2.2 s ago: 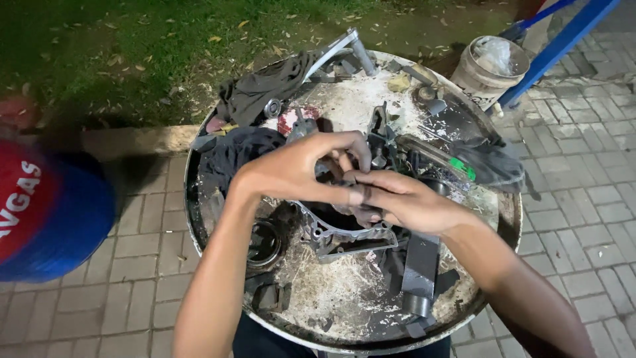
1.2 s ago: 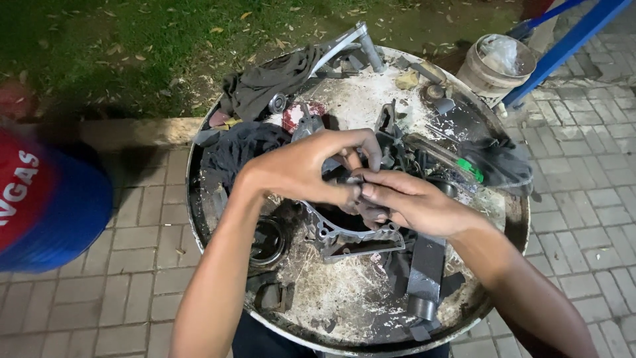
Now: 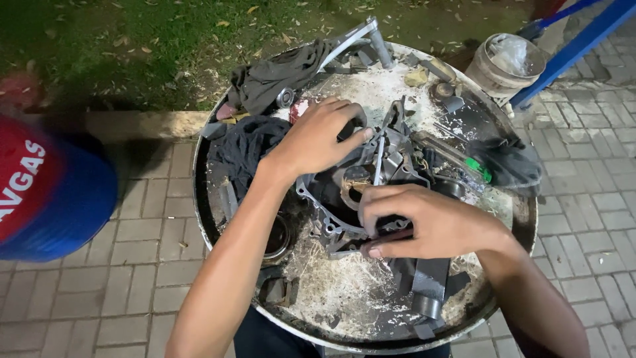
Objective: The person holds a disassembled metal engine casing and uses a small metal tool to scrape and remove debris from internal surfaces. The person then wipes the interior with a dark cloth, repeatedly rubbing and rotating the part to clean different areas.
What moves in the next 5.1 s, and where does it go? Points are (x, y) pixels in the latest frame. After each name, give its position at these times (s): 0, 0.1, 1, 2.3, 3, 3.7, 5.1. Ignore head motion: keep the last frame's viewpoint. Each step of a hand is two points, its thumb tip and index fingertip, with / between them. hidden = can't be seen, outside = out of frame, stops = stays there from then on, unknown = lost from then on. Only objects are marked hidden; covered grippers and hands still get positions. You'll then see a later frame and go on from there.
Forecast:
small dark reddish sanding block: (388, 239) (386, 237) (385, 237) (385, 237) (393, 235) (398, 236) (418, 219)
left hand: (367, 134)/(362, 124) (367, 135)/(361, 123) (369, 139)/(363, 136) (372, 140)/(367, 135) (371, 140)/(365, 136) (367, 139)/(364, 137) (369, 138)/(360, 142)
right hand: (370, 250)/(356, 233) (372, 248)/(352, 222) (367, 249)/(345, 202) (364, 251)/(340, 211) (381, 247)/(349, 203) (387, 248)/(355, 211) (403, 235)/(403, 227)

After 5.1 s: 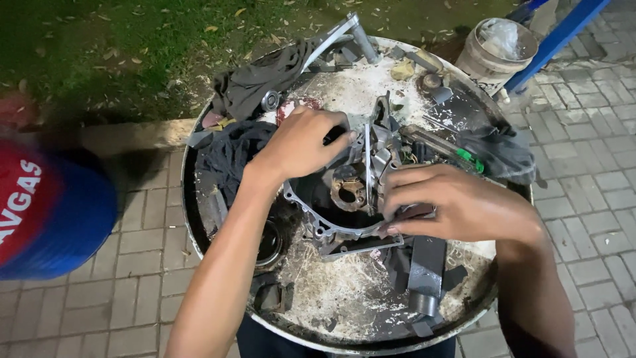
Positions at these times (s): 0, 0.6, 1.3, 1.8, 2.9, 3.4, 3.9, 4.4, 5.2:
small dark reddish sanding block: (407, 217) (391, 234) (385, 235) (372, 243) (369, 162) (391, 201) (406, 226) (383, 228) (369, 234)
left hand: (355, 137)/(347, 141) (355, 136)/(345, 145) (363, 154)/(357, 132) (363, 155)/(353, 138) (357, 156)/(359, 140) (398, 139)/(351, 146) (389, 139)/(343, 151) stops
right hand: (393, 234)/(393, 226) (375, 250)/(374, 239) (373, 251)/(372, 243) (359, 253)/(361, 242) (363, 172)/(344, 169) (381, 219)/(364, 215) (398, 253)/(387, 241) (373, 258)/(374, 250) (357, 262)/(357, 259)

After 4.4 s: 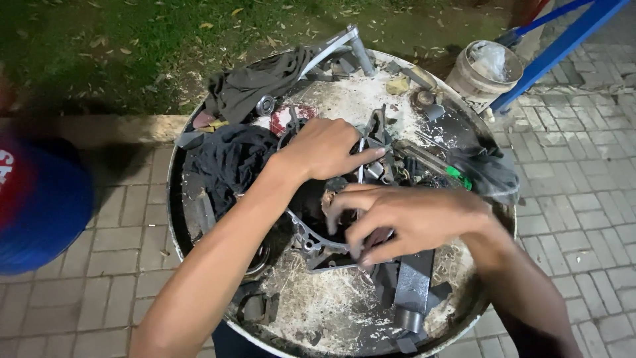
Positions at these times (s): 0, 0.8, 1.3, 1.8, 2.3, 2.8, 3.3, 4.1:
small dark reddish sanding block: (375, 242) (361, 248) (368, 239) (365, 242) (368, 237) (378, 236) (374, 237) (362, 245)
right hand: (364, 272)/(365, 264) (348, 276)/(348, 273) (360, 271)/(313, 220) (354, 273)/(325, 236) (356, 271)/(333, 243) (366, 265)/(334, 237) (363, 265)/(334, 240) (350, 276)/(328, 239)

